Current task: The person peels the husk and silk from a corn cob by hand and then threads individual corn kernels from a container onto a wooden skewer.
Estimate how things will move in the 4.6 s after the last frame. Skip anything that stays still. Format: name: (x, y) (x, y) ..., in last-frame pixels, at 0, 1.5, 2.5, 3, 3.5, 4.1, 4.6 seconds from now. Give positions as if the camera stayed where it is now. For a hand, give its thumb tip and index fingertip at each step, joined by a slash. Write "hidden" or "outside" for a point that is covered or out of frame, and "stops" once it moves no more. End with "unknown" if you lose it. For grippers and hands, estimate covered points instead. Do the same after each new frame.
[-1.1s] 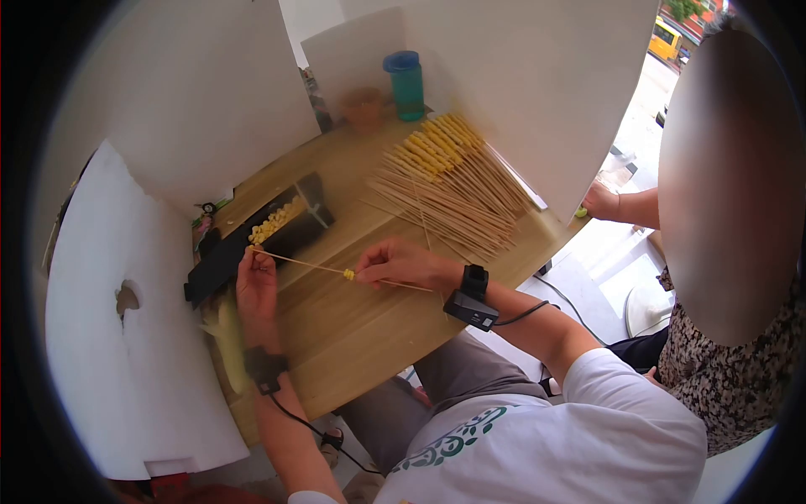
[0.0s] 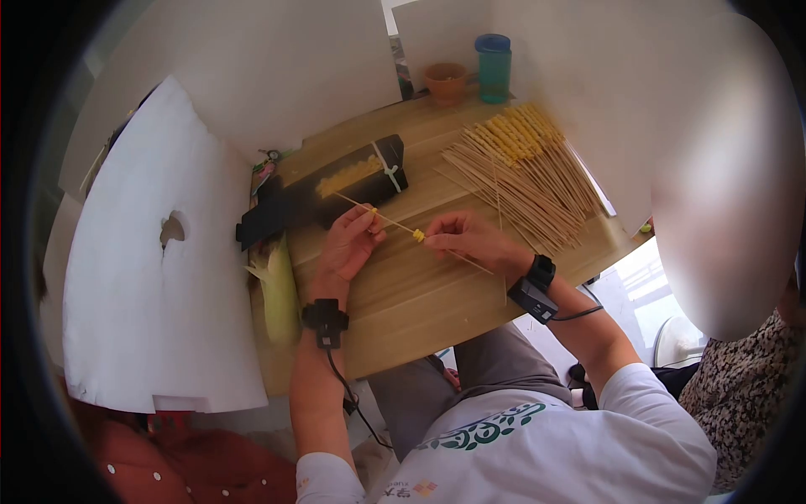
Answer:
wooden skewer with corn kernels: (414, 233) (416, 228) (417, 228) (417, 229) (416, 229) (421, 218) (420, 220)
yellow corn kernel: (374, 210) (405, 220) hidden hidden hidden hidden hidden
left hand: (368, 213)/(373, 208) (369, 214)/(375, 206) (312, 204)/(314, 197) (317, 202)/(319, 197) (309, 203)/(311, 198) (305, 197)/(307, 182) (333, 185)/(331, 174)
right hand: (429, 242)/(428, 245) (430, 238)/(427, 240) (431, 237)/(431, 240) (430, 241)/(429, 241) (430, 241)/(429, 243) (435, 226)/(426, 235) (433, 226)/(424, 236)

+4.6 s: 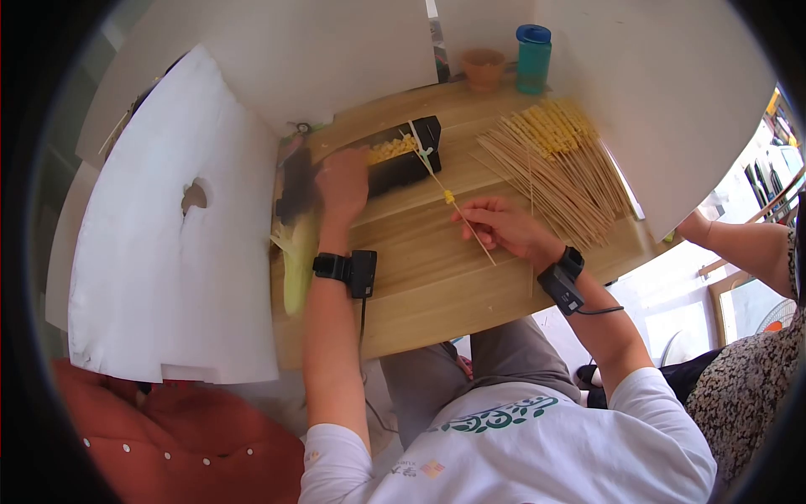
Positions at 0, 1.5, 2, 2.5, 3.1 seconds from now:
left hand: (365, 160)/(364, 150) (372, 174)/(370, 169) (398, 210)/(395, 204) (379, 198)/(382, 193) (379, 198)/(380, 192)

